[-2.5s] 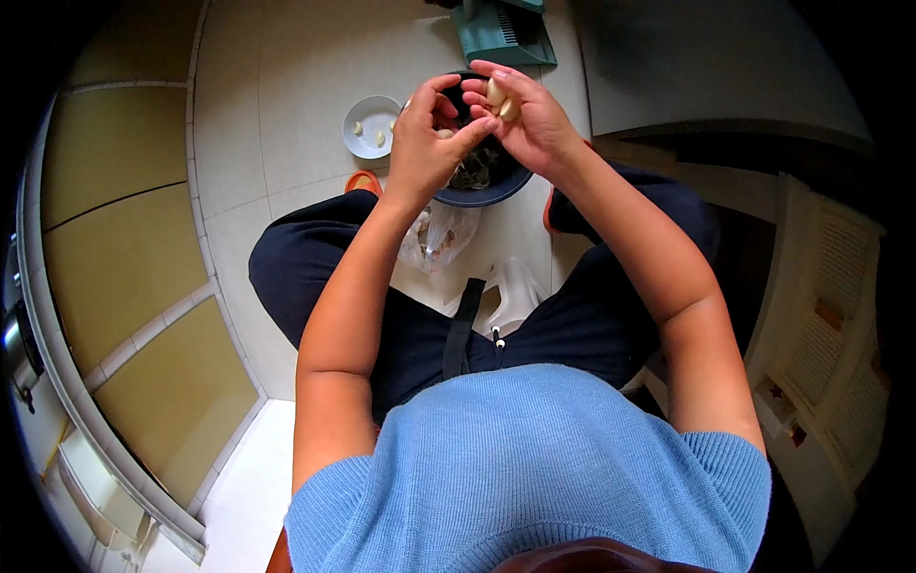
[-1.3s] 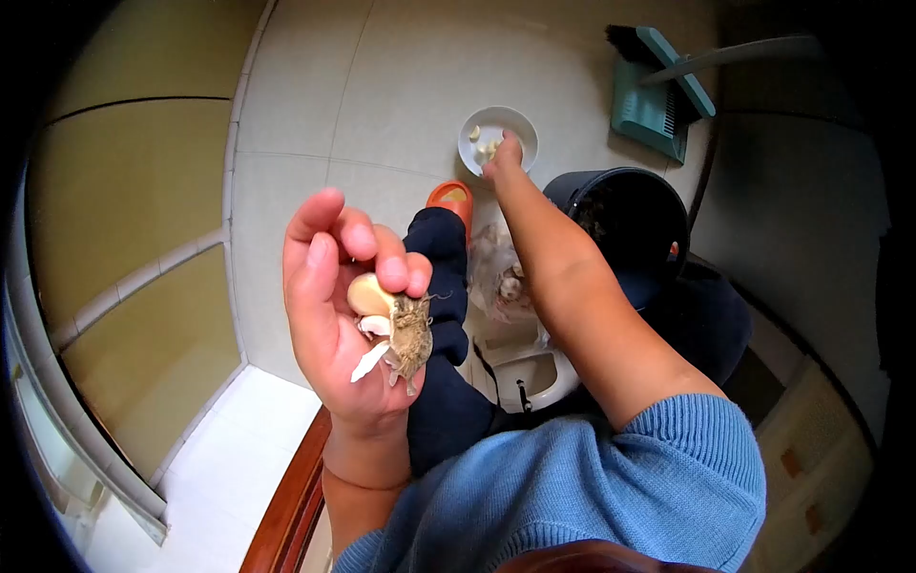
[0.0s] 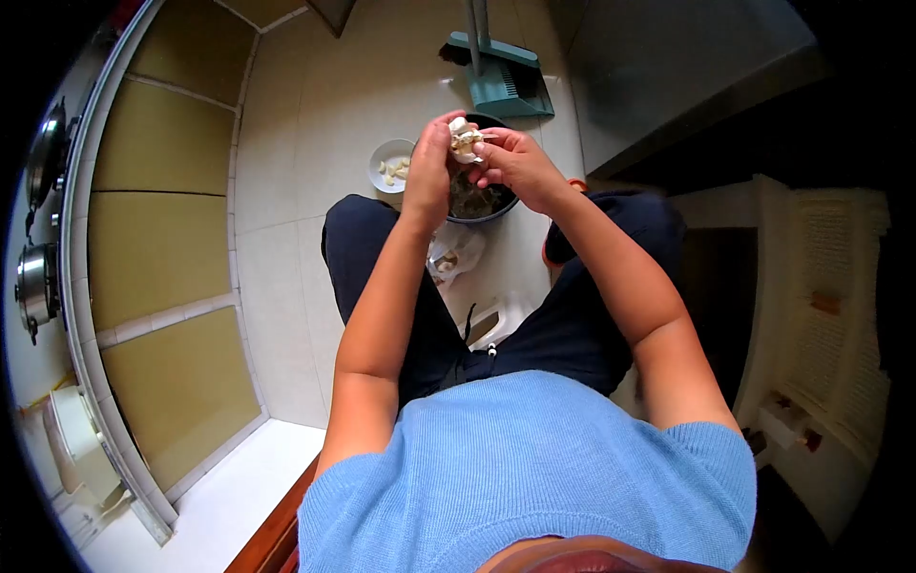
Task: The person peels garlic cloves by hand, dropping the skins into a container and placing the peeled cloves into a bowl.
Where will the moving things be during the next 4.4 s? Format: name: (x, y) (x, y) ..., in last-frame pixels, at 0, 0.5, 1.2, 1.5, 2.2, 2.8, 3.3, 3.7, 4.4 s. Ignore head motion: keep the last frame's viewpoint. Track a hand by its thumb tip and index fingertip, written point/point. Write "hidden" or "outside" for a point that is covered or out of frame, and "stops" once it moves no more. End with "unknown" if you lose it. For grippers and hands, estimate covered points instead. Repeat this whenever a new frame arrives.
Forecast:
partial garlic bulb: (464, 140) (455, 157) (458, 162) (451, 166) (456, 168) (434, 154) (439, 153) (445, 156) (434, 146)
left hand: (438, 124)/(465, 117) (430, 127)/(460, 135) (444, 130)/(455, 139) (425, 125)/(450, 134) (440, 130)/(450, 139) (444, 132)/(450, 130) (460, 144)/(459, 139) (465, 150)/(460, 147) (453, 135)/(450, 136)
right hand: (478, 143)/(466, 142) (454, 158)/(465, 146) (457, 166)/(460, 154) (455, 160)/(451, 152) (456, 155)/(449, 152) (473, 119)/(465, 120) (470, 121)/(473, 126) (465, 131)/(471, 136) (468, 129)/(460, 128)

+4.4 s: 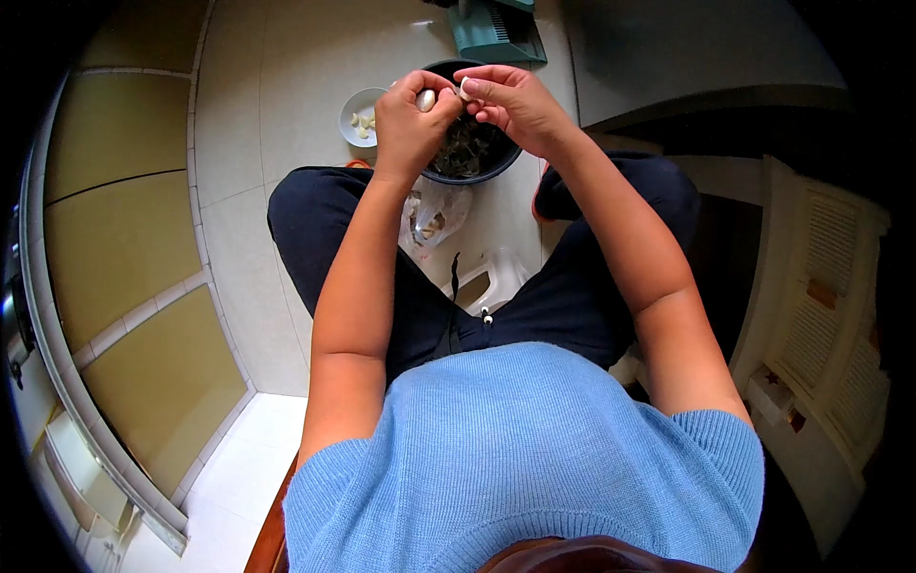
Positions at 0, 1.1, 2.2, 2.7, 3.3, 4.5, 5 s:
partial garlic bulb: (426, 102) (445, 114) (452, 118) (449, 115) (452, 118) (444, 113) (449, 120)
left hand: (452, 88)/(447, 89) (461, 76)/(472, 74) (464, 79)/(476, 82) (463, 79)/(471, 77) (469, 82)/(480, 82) (457, 77)/(463, 70) (459, 82)/(466, 78)
right hand: (471, 82)/(459, 79) (480, 78)/(467, 76) (479, 90)/(481, 94) (489, 81)/(488, 79) (485, 87)/(494, 86) (489, 85)/(488, 79) (482, 93)/(486, 88)

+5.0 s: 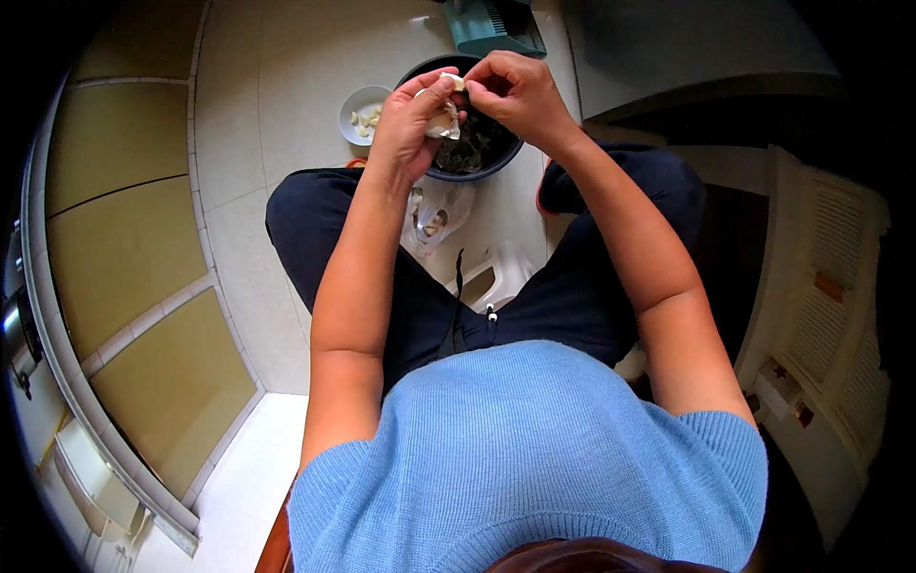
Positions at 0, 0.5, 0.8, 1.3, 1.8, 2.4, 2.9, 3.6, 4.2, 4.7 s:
small garlic clove: (454, 82) (456, 81) (462, 84) (448, 72) (454, 76) (457, 73) (456, 75) (460, 80) (444, 73) (436, 69)
left hand: (449, 79)/(457, 74) (452, 79)/(463, 72) (459, 83)/(467, 73) (444, 75)/(449, 62) (446, 77)/(454, 65) (449, 77)/(457, 63) (448, 77)/(457, 62) (464, 81)/(469, 64) (441, 76)/(450, 62) (428, 70)/(434, 60)
right hand: (473, 89)/(477, 83) (474, 88)/(482, 84) (488, 71)/(493, 69) (481, 75)/(488, 73) (471, 80)/(472, 80) (477, 79)/(477, 80) (472, 79)/(472, 82) (485, 70)/(492, 69) (501, 62)/(506, 65) (472, 78)/(476, 73)

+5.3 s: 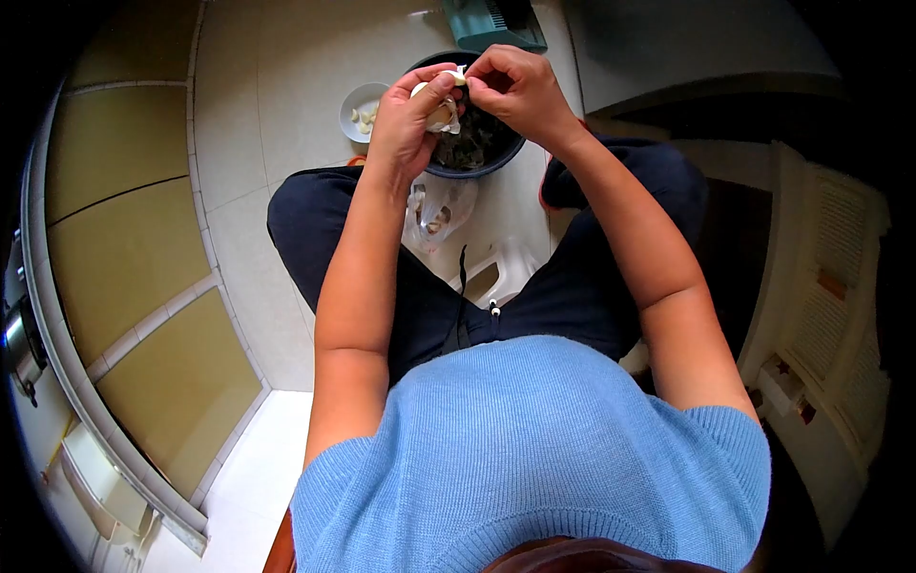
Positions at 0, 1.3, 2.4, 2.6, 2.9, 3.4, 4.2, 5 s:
left hand: (451, 77)/(457, 69) (440, 74)/(441, 51) (444, 75)/(445, 61) (447, 78)/(449, 62) (446, 80)/(451, 66) (451, 81)/(454, 65) (450, 83)/(458, 64) (448, 79)/(447, 59)
right hand: (473, 80)/(477, 77) (494, 65)/(503, 66) (470, 75)/(472, 70) (469, 79)/(471, 73) (468, 85)/(474, 76) (470, 86)/(478, 77) (485, 70)/(492, 67) (463, 78)/(457, 74)

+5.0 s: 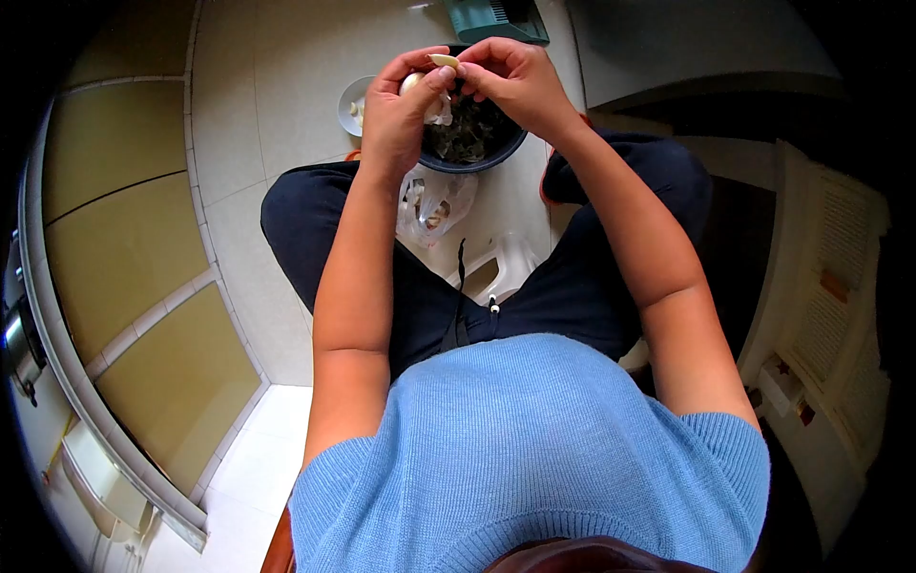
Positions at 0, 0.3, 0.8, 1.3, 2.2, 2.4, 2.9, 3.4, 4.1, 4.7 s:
partial garlic bulb: (428, 100) (428, 100) (431, 104) (432, 103) (436, 96) (416, 84) (415, 92) (406, 88) stops
small garlic clove: (445, 60) (446, 60) (444, 60) (453, 60) (465, 69) (452, 57) (455, 73) (450, 70) (445, 81) (444, 79)
left hand: (447, 72)/(446, 51) (448, 72)/(447, 51) (440, 66)/(448, 52) (443, 69)/(447, 49) (467, 82)/(464, 67) (452, 66)/(450, 54) (447, 68)/(442, 71) (443, 69)/(440, 68) (441, 84)/(436, 79) (437, 80)/(434, 74)
right hand: (462, 71)/(455, 66) (465, 65)/(460, 58) (466, 66)/(464, 59) (463, 70)/(459, 67) (471, 55)/(464, 72) (474, 46)/(454, 57) (463, 71)/(447, 66) (461, 68)/(448, 65) (453, 80)/(442, 78) (455, 78)/(440, 73)

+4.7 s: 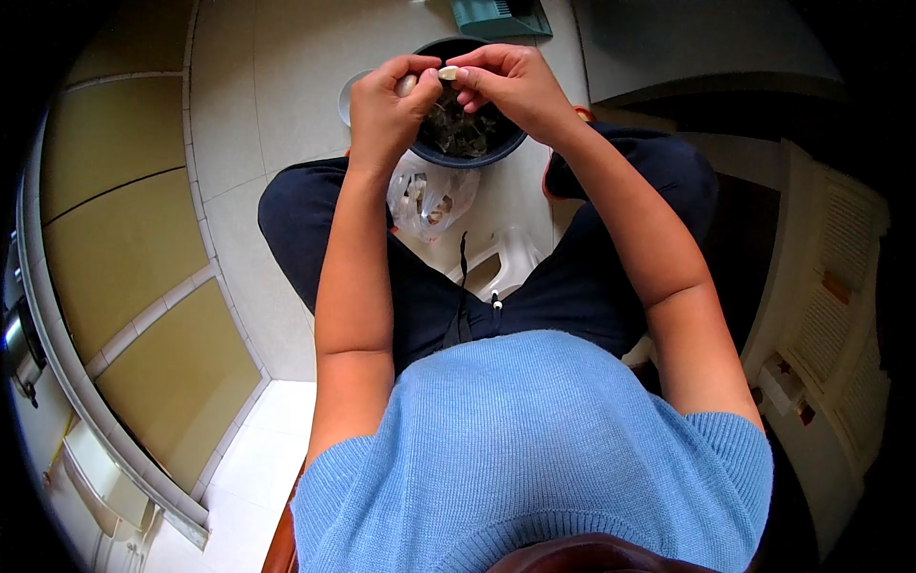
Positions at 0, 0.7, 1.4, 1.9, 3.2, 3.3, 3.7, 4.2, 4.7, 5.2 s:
left hand: (441, 74)/(438, 68) (443, 77)/(437, 75) (437, 78)/(434, 75) (452, 76)/(445, 70) (449, 78)/(442, 73) (450, 79)/(445, 75) (449, 79)/(436, 78) (450, 82)/(443, 79) (448, 83)/(437, 82) (432, 79)/(423, 80)

